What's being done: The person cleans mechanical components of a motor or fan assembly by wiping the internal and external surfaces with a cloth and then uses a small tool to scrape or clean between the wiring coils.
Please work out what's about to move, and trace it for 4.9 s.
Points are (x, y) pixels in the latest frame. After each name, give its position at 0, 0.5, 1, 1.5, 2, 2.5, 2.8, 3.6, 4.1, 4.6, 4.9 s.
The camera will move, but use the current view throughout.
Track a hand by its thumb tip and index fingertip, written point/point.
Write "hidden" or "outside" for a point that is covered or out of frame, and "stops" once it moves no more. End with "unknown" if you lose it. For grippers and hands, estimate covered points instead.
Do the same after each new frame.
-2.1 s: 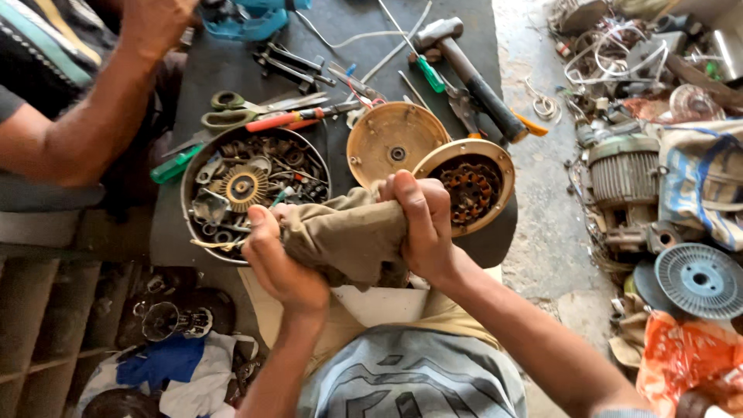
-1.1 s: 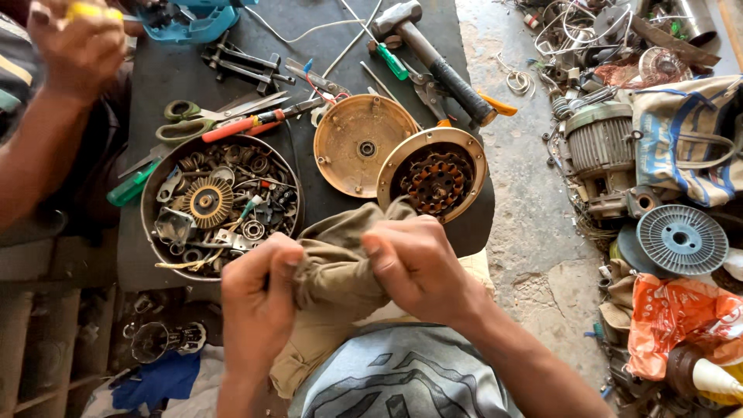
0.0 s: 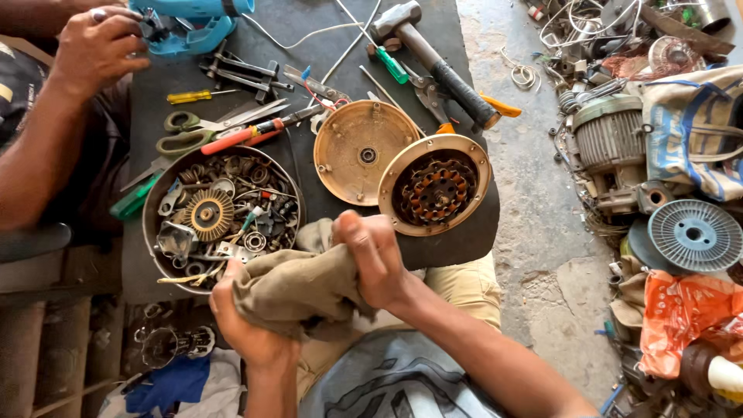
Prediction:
olive green cloth: (302, 288) (318, 241) (323, 253) (332, 226) (338, 228) (345, 233) (323, 228) (330, 243) (372, 246) (356, 241) (351, 245)
left hand: (222, 260)/(260, 259) (273, 236)/(284, 266) (198, 254)/(250, 241) (251, 190)/(288, 225) (261, 192)/(281, 236) (214, 238)/(261, 248) (188, 224)/(224, 234) (256, 224)/(275, 259) (248, 271)/(298, 296) (219, 230)/(278, 225) (268, 226)/(291, 249)
right hand: (354, 214)/(352, 250) (292, 240)/(310, 247) (365, 156)/(363, 204) (334, 165)/(347, 197) (338, 161)/(346, 200) (355, 143)/(367, 188) (369, 146)/(370, 185) (291, 222)/(311, 231) (402, 159)/(404, 204) (369, 161)/(374, 193) (330, 187)/(342, 212)

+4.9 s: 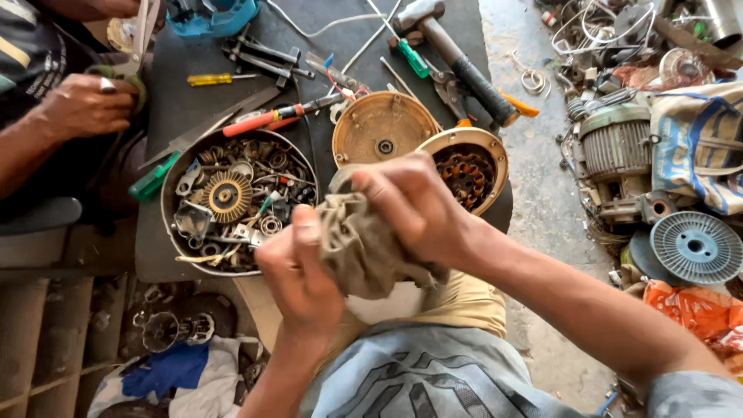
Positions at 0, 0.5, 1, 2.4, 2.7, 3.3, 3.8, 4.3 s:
olive green cloth: (366, 244) (358, 246) (351, 195) hidden (433, 59) (388, 68) stops
yellow-rimmed metal disc: hidden hidden (387, 263) (461, 238) (453, 244) (340, 230) (323, 235) (284, 248)
left hand: (299, 217)/(317, 242) (236, 231)/(306, 229) (264, 242)/(300, 207) unknown
right hand: (367, 181)/(375, 207) (380, 149)/(369, 182) (272, 92)/(324, 89) (492, 277)/(501, 257) (487, 280)/(495, 258) (356, 311)/(345, 285) (367, 214)/(361, 217) (264, 233)/(265, 224)

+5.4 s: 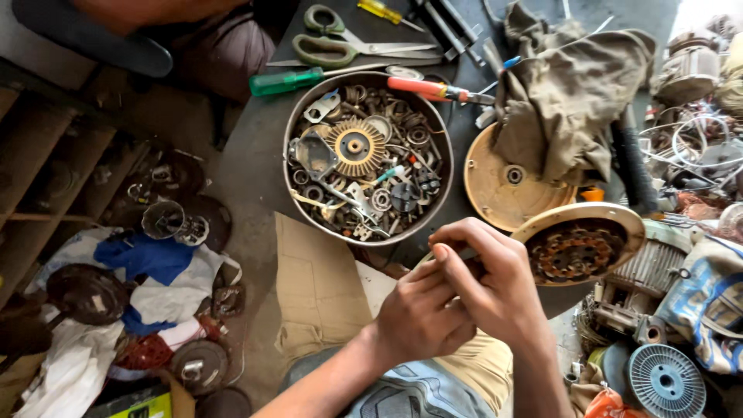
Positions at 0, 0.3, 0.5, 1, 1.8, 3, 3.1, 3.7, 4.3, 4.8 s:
yellow-rimmed metal disc: (447, 269) (450, 277) (449, 277) (448, 268) (440, 252) (510, 258) (511, 258) (509, 260) (510, 256) (496, 253)
small silver metal bracket: (322, 107) (322, 107) (322, 107) (322, 107) hidden (481, 258) (473, 254) (459, 266) (461, 268) (467, 263)
left hand: (473, 314)/(472, 302) (472, 325)/(472, 310) (470, 325)/(468, 313) (473, 322)/(488, 309) (454, 283)/(466, 256) (506, 244)/(526, 236) (508, 247)/(530, 239) (507, 248)/(526, 240) (507, 247)/(525, 236) (520, 256)/(528, 240)
right hand: (440, 250)/(441, 242) (440, 262)/(443, 255) (441, 260)/(442, 255) (466, 237)/(459, 230) (321, 117)/(315, 105) (492, 274)/(504, 254) (482, 270)/(492, 251) (467, 264)/(472, 254) (466, 265)/(471, 251) (467, 267)/(473, 257)

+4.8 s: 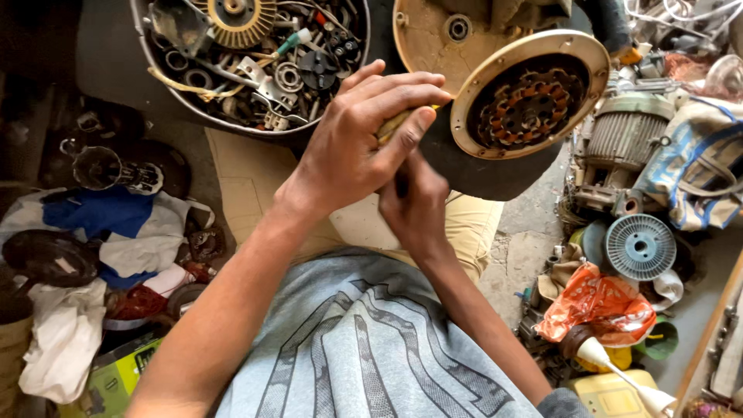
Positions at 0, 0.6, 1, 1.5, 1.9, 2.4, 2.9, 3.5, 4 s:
yellow-rimmed metal disc: (401, 121) (407, 114) (443, 150) (438, 125) (420, 111) (421, 105) (418, 102) stops
small silver metal bracket: (407, 164) (417, 159) (429, 164) (428, 152) (427, 149) (426, 149) (427, 144) (415, 149) (425, 144)
left hand: (427, 116)/(440, 97) (428, 111)/(431, 64) (449, 131)/(476, 119) (438, 115)/(459, 105) (447, 122)/(461, 96) (445, 114)/(459, 92) (442, 110)/(454, 92) stops
right hand: (392, 160)/(398, 146) (414, 163)/(423, 142) (419, 159)/(434, 138) (413, 148)/(427, 131) (407, 145)/(426, 139) (407, 144)/(427, 134) (406, 141)/(425, 130) stops

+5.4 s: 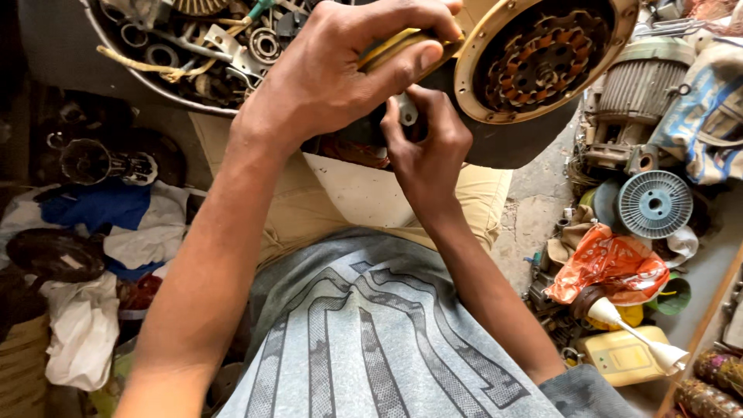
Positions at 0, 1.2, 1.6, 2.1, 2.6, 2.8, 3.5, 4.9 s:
yellow-rimmed metal disc: (402, 49) (398, 48) (397, 47) (391, 48) (395, 45) (400, 46) (405, 48) (388, 38)
small silver metal bracket: (405, 110) (408, 108) (398, 112) (411, 100) (406, 108) (404, 112) (403, 117) (494, 128)
left hand: (426, 53)/(438, 32) (424, 54)/(439, 30) (423, 54)/(436, 26) (424, 50)/(436, 25) (419, 51)/(431, 27) (423, 49)/(436, 25) (431, 53)/(441, 30) (410, 51)/(431, 23)
right hand: (392, 98)/(409, 86) (388, 101)/(404, 88) (385, 101)/(402, 87) (386, 98)/(398, 87) (386, 102)/(398, 88) (385, 104)/(398, 90) (386, 105)/(399, 92) (496, 125)/(544, 106)

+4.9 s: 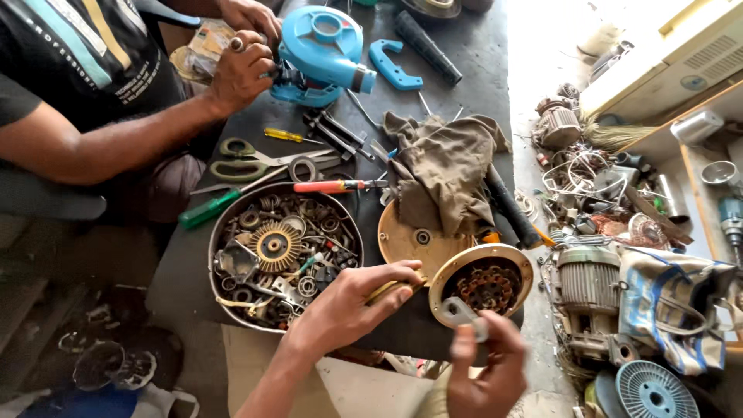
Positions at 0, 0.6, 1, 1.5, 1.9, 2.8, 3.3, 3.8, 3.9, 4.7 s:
olive green cloth: (447, 166) (433, 166) (426, 179) (411, 234) (418, 231) (411, 237) (418, 191) (407, 187) stops
yellow-rimmed metal disc: (395, 288) (386, 284) (384, 285) (380, 299) (382, 281) (389, 288) (386, 286) (376, 299) (374, 296) (382, 288)
small silver metal bracket: (464, 318) (267, 322) stops
brass impeller wheel: (274, 245) (274, 245) (274, 245) (274, 245) (274, 245) (274, 245) (274, 245) (274, 245) (274, 245) (256, 255)
left hand: (407, 295)/(416, 279) (402, 287)/(408, 265) (400, 282)/(405, 263) (387, 286)/(391, 276) (397, 281)/(385, 259) (403, 288)/(395, 271) (397, 291)/(398, 269) (394, 306)/(389, 278) (394, 305)/(391, 276) (398, 299)/(397, 275)
right hand: (462, 327)/(486, 315) (435, 209)/(441, 180) (450, 195)/(449, 193) (390, 336)/(395, 325) (402, 329)/(393, 306) (425, 304)/(420, 298) (470, 163)/(476, 149) (266, 286)/(207, 245) (251, 299)/(196, 273) (263, 267)/(247, 249)

